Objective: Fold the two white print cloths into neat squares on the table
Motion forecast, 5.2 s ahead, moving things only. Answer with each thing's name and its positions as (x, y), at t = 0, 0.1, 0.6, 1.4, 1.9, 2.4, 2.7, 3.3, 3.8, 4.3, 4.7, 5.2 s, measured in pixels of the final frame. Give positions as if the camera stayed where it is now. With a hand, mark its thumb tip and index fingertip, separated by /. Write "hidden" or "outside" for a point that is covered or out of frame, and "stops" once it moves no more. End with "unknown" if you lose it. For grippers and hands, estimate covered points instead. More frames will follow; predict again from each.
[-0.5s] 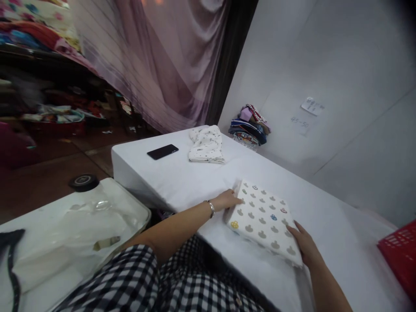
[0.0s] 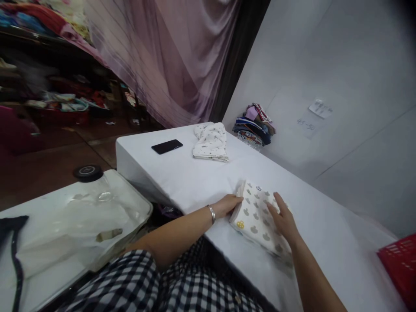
left hand: (244, 199)/(245, 203) (243, 201)/(243, 202) (241, 187)/(242, 189) (245, 195)/(244, 197) (244, 190)/(241, 194) (249, 185)/(243, 188) (248, 182)/(241, 189) (240, 211)/(234, 212) (239, 216)/(232, 219) (260, 206)/(259, 195) (256, 214)/(248, 195) (255, 212)/(247, 195)
right hand: (268, 205)/(273, 194) (253, 202)/(255, 192) (246, 205)/(248, 195) (249, 204)/(249, 195) (248, 205)/(248, 195) (247, 205)/(247, 195) (247, 205)/(247, 196) (247, 205)/(247, 196) (247, 205)/(247, 196) (248, 209)/(246, 195) (265, 203)/(267, 193) (291, 213)/(293, 210)

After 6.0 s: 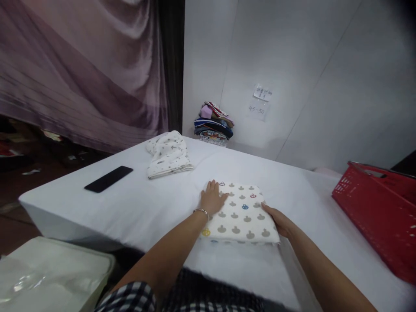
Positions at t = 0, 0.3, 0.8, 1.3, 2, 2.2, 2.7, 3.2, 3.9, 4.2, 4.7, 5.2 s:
white cloth with gray mushroom print: (239, 211) (239, 211) (240, 201) (242, 196) (224, 202) (231, 181) (228, 198) (222, 200) (218, 201) (218, 199) (216, 196) (217, 196)
right hand: (261, 205)/(254, 211) (261, 207)/(252, 209) (262, 192)/(252, 193) (266, 188)/(257, 188) (256, 198)/(248, 199) (268, 179)/(260, 177) (254, 197)/(241, 202) (248, 209)/(245, 208) (239, 215)/(241, 222) (237, 214)/(242, 223) (244, 196)/(246, 201) (242, 197)/(243, 201)

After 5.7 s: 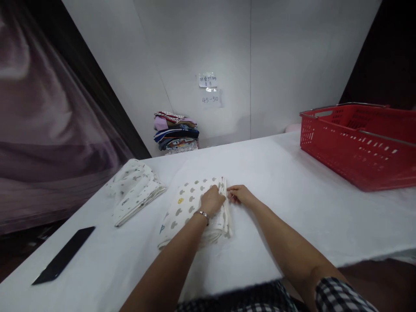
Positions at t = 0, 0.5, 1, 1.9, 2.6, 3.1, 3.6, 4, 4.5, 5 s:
white cloth with gray mushroom print: (196, 208) (197, 209) (198, 208) (198, 209) (202, 210) (202, 212) (203, 212) (202, 212) (203, 211) (206, 210)
left hand: (221, 197)/(218, 193) (224, 196)/(218, 193) (222, 200)/(221, 193) (230, 202)/(224, 198) (210, 200)/(211, 201) (170, 216)/(173, 225) (173, 218)/(172, 228) (175, 222)/(173, 228) (193, 203)/(188, 195) (194, 205)/(189, 196)
right hand: (229, 193)/(227, 192) (227, 190)/(224, 188) (223, 178)/(222, 178) (219, 181)/(225, 183) (223, 180)/(227, 185) (216, 196)/(225, 181) (224, 201)/(230, 188) (227, 214)/(229, 199) (202, 201)/(209, 186) (210, 195)/(219, 183)

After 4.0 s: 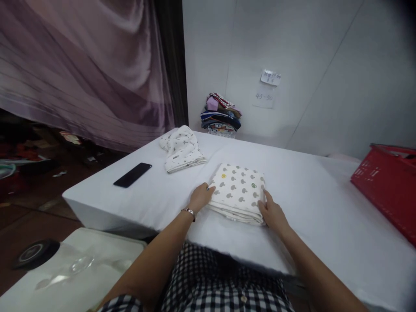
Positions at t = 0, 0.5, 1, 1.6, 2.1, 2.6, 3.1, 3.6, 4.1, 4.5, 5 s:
white cloth with gray mushroom print: (237, 191) (237, 191) (238, 191) (236, 191) (235, 191) (227, 178) (231, 181) (236, 185) stops
left hand: (213, 188)/(209, 192) (232, 180)/(227, 172) (231, 182)/(227, 173) (222, 175)/(216, 181) (223, 175)/(220, 176) (213, 170)/(211, 175) (218, 179)/(217, 181) (215, 187)/(223, 196) (221, 201)/(222, 197) (220, 209)/(221, 196) (222, 206)/(221, 197)
right hand: (261, 202)/(264, 191) (240, 182)/(248, 173) (246, 180)/(255, 175) (261, 196)/(270, 191) (259, 193)/(262, 186) (248, 179)/(257, 176) (253, 183)/(260, 176) (241, 191)/(240, 180) (234, 198)/(232, 185) (231, 207)/(223, 192) (229, 208)/(219, 198)

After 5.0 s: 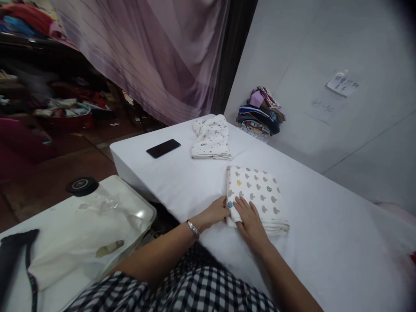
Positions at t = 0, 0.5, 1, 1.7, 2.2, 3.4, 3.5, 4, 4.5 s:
white cloth with gray mushroom print: (255, 198) (255, 198) (252, 198) (250, 197) (253, 198) (272, 208) (275, 214) (269, 210) (276, 222)
left hand: (233, 214)/(235, 203) (236, 206)/(235, 202) (233, 210)/(232, 202) (248, 187)/(241, 173) (235, 185)/(229, 175) (274, 203)/(265, 194) (273, 209)/(265, 199) (267, 215)/(262, 206) (271, 231)/(270, 223)

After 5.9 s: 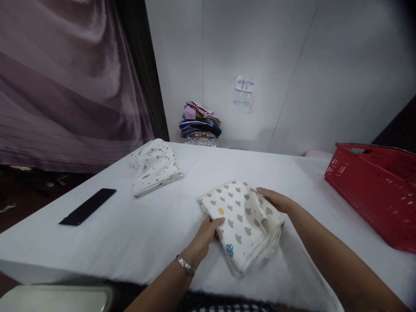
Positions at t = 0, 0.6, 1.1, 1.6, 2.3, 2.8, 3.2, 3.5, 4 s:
white cloth with gray mushroom print: (242, 223) (241, 219) (221, 157) (217, 203) stops
left hand: (225, 219)/(223, 215) (219, 208)/(217, 204) (193, 166)/(195, 161) (187, 208)/(192, 205) (194, 201)/(191, 205) (195, 199)/(192, 203) (196, 195)/(189, 204) (194, 198)/(190, 205) (196, 189)/(193, 195)
right hand: (257, 189)/(254, 193) (241, 184)/(240, 189) (248, 165)/(248, 154) (254, 205)/(246, 199) (246, 201)/(247, 204) (242, 196)/(245, 201) (242, 192)/(242, 195) (241, 193)/(241, 197) (236, 187)/(236, 190)

